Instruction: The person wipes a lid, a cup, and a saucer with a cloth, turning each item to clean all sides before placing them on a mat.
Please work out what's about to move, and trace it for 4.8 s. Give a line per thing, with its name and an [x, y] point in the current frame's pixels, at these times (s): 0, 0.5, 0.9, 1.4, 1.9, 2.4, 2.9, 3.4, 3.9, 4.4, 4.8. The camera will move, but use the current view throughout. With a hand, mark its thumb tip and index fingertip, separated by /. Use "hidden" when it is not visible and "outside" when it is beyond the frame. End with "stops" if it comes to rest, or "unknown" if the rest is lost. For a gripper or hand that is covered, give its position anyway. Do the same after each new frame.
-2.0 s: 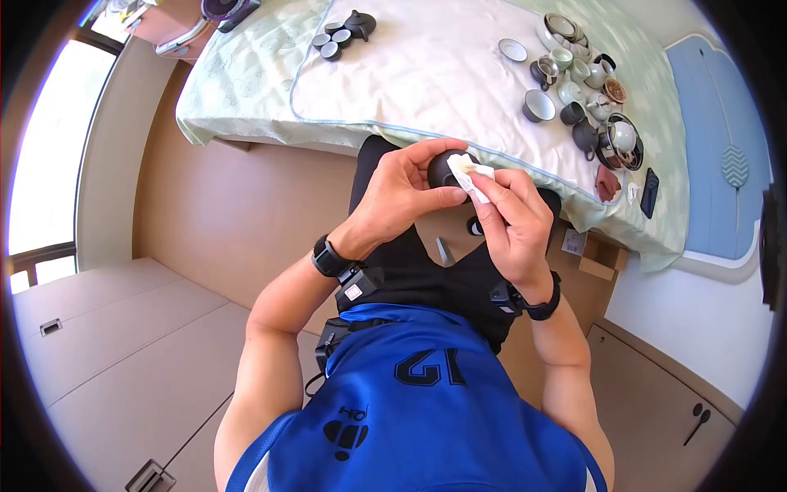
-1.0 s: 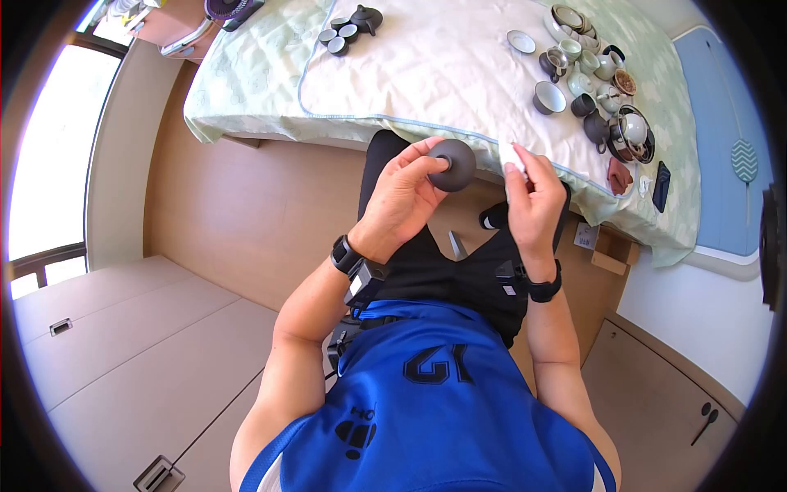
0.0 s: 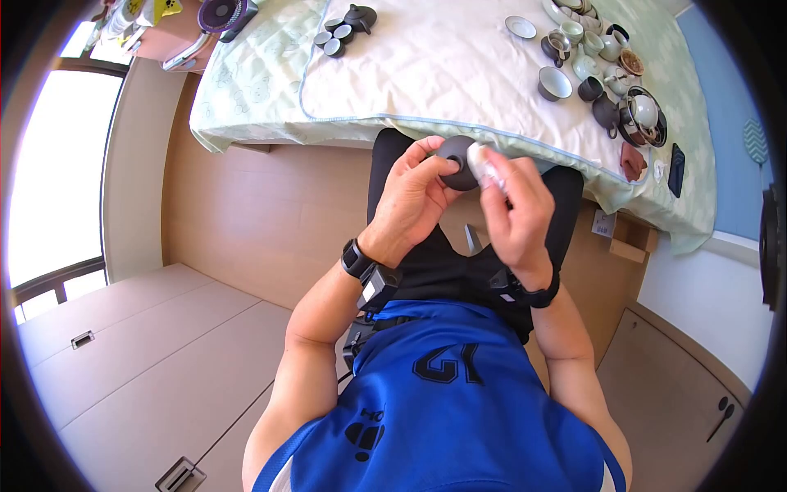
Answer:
dark round lid: [460, 162] [467, 157] [471, 153] [458, 155] [451, 155] [462, 149] [472, 160] [476, 181] [467, 175] stops
white wiping cloth: [484, 166] [477, 169] [472, 174] [464, 165] [462, 162] [450, 168] [501, 161] [497, 160] [477, 156] [495, 154] [485, 169]
left hand: [447, 160]/[449, 137] [452, 157]/[458, 132] [454, 158]/[452, 141] [445, 146]/[453, 130] [445, 152]/[447, 139] [444, 143]/[450, 128] [455, 148]/[476, 134] [462, 153]/[495, 165] [451, 140]/[486, 144] [442, 135]/[488, 143] [432, 134]/[485, 149]
right hand: [496, 178]/[492, 150] [492, 183]/[487, 156] [483, 193]/[480, 165] [472, 178]/[467, 157] [471, 175]/[464, 154] [465, 185]/[454, 165] [512, 173]/[506, 153] [506, 168]/[499, 149] [488, 174]/[482, 152] [500, 174]/[495, 158] [488, 185]/[482, 172]

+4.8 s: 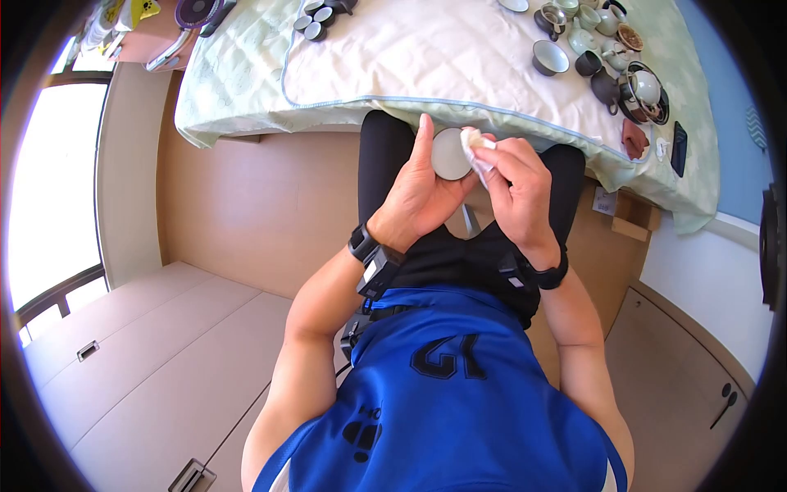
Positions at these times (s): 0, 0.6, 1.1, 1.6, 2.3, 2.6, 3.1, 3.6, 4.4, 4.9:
dark round lid: [453, 154] [467, 147] [348, 76] [376, 33] [383, 41] stops
dark cup with white interior: [548, 58] [548, 58] [548, 58] [548, 58] [548, 58] [550, 58] [518, 76] [477, 110] [491, 143] [489, 143]
white wiping cloth: [477, 150] [462, 168] [490, 174] [512, 170] [548, 157] [565, 164] [600, 124] [500, 108] [537, 149] [542, 147]
left hand: [418, 114]/[477, 127] [441, 115]/[487, 131] [349, 58]/[352, 57] [389, 40]/[369, 26] [513, 49]/[496, 42] [549, 55]/[541, 59] [508, 81]/[516, 85] [477, 115]/[487, 107] [492, 146]/[501, 137] [481, 133]/[481, 122]
right hand: [482, 166]/[474, 154] [464, 179]/[459, 170] [494, 177]/[488, 163] [515, 169]/[510, 160] [553, 157]/[548, 147] [571, 164]/[564, 156] [600, 126]/[600, 114] [497, 128]/[494, 101] [543, 149]/[546, 133] [546, 145]/[547, 127]

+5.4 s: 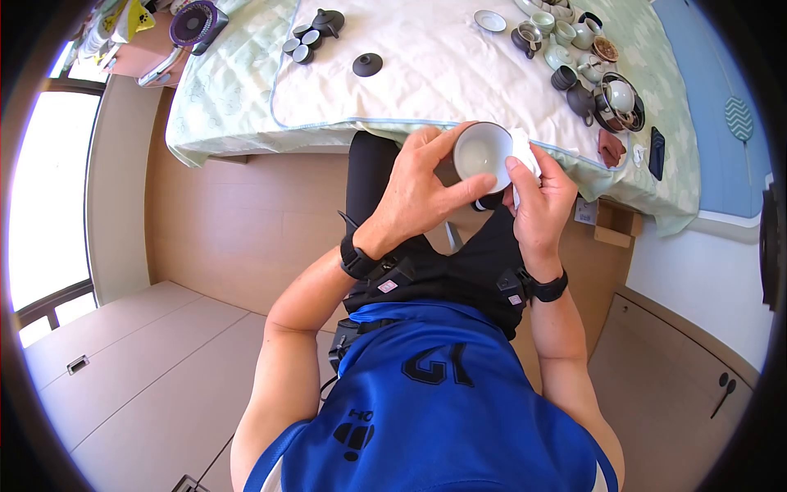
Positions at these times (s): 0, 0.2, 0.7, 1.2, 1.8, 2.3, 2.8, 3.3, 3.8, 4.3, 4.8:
dark cup with white interior: [483, 157] [478, 159] [478, 189] [475, 183] [465, 185] [466, 207] [483, 190] [481, 191] [473, 208] [470, 214] [473, 218]
white wiping cloth: [524, 157] [521, 162] [515, 171] [493, 205] [503, 198] [496, 211] [515, 198] [515, 196] [492, 194] [477, 194] [499, 168]
left hand: [476, 178]/[467, 133] [503, 201]/[486, 129] [471, 188]/[491, 174] [493, 223]/[482, 153] [464, 176]/[475, 166] [467, 166]/[481, 200] [478, 191]/[491, 172] [463, 164]/[491, 169] [457, 185]/[486, 196] [460, 163]/[494, 209] [465, 179]/[484, 204]
right hand: [510, 160]/[513, 140] [510, 159]/[505, 143] [519, 193]/[508, 169] [487, 216]/[477, 200] [502, 210]/[493, 199] [497, 222]/[487, 210] [504, 205]/[496, 197] [501, 202]/[492, 195] [491, 204]/[485, 194] [491, 209]/[486, 185] [508, 179]/[505, 164]

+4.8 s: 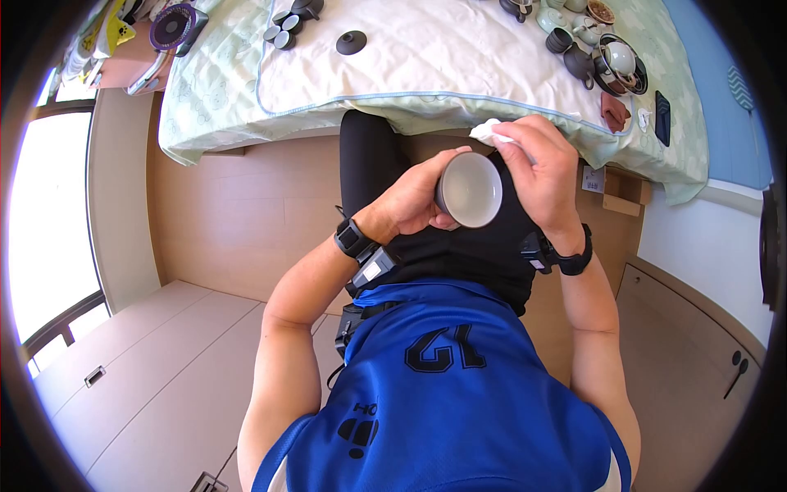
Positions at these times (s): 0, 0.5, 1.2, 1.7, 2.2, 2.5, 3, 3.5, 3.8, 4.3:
dark cup with white interior: [469, 189] [466, 182] [469, 173] [463, 155] [459, 152] [488, 159] [469, 173] [461, 171] [459, 164] [456, 154]
white wiping cloth: [491, 133] [467, 177] [480, 165] [489, 158] [476, 173] [524, 133] [504, 138] [474, 172] [494, 140] [473, 162]
left hand: [456, 148]/[480, 174] [459, 139]/[477, 170] [472, 142]/[479, 151] [438, 117]/[470, 137] [435, 128]/[477, 145] [441, 127]/[475, 133] [451, 136]/[476, 146] [447, 133]/[468, 148] [440, 126]/[463, 136] [435, 124]/[463, 130]
right hand: [502, 145]/[497, 128] [487, 183]/[475, 169] [481, 180]/[472, 174] [513, 167]/[503, 153] [481, 179]/[473, 163] [525, 138]/[513, 116] [506, 148]/[496, 130] [485, 182]/[477, 170] [498, 148]/[493, 130] [489, 171]/[480, 155]

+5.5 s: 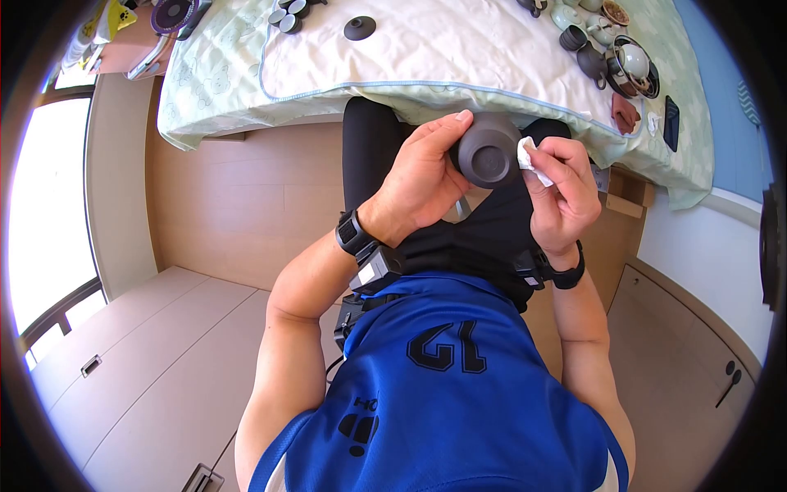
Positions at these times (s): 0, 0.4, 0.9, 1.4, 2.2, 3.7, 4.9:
dark cup with white interior: [488, 150] [494, 156] [491, 148] [488, 137] [477, 200] [471, 174] [466, 172]
white wiping cloth: [530, 159] [515, 156] [493, 168] [487, 175] [493, 183] [470, 178] [479, 148]
left hand: [457, 112]/[492, 123] [482, 127]/[485, 151] [479, 126]/[488, 142] [451, 116]/[490, 114] [469, 123]/[480, 177] [470, 121]/[479, 147] [462, 118]/[476, 136]
right hand: [525, 164]/[527, 148] [520, 165]/[517, 150] [507, 186]/[498, 162] [499, 182]/[493, 169] [501, 188]/[496, 178] [485, 188]/[475, 176] [501, 173]/[493, 151]

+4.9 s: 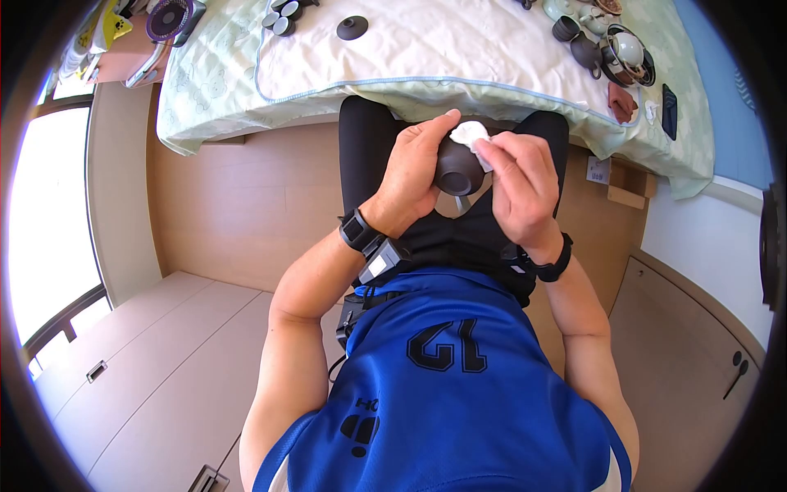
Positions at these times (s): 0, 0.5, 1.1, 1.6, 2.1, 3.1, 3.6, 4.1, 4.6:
dark cup with white interior: [460, 164] [453, 172] [449, 177] [452, 175] [467, 179] [475, 170] hidden hidden hidden
white wiping cloth: [471, 138] [463, 152] [457, 156] [450, 172] [489, 151] [490, 196] [505, 188] [502, 189] [499, 191]
left hand: [453, 109]/[468, 127] [449, 119]/[463, 134] [448, 124]/[460, 143] [447, 122]/[462, 148] [472, 127]/[477, 161] [497, 175]/[490, 169] [488, 179]/[481, 174] [496, 186]/[482, 182] [504, 188]/[483, 187]
right hand: [495, 163]/[484, 140] [481, 161]/[483, 143] [476, 161]/[475, 149] [469, 174]/[465, 159] [500, 157]/[498, 144] [488, 162]/[489, 153] [476, 168]/[481, 163] [484, 168]/[492, 162] [514, 161]/[518, 166]

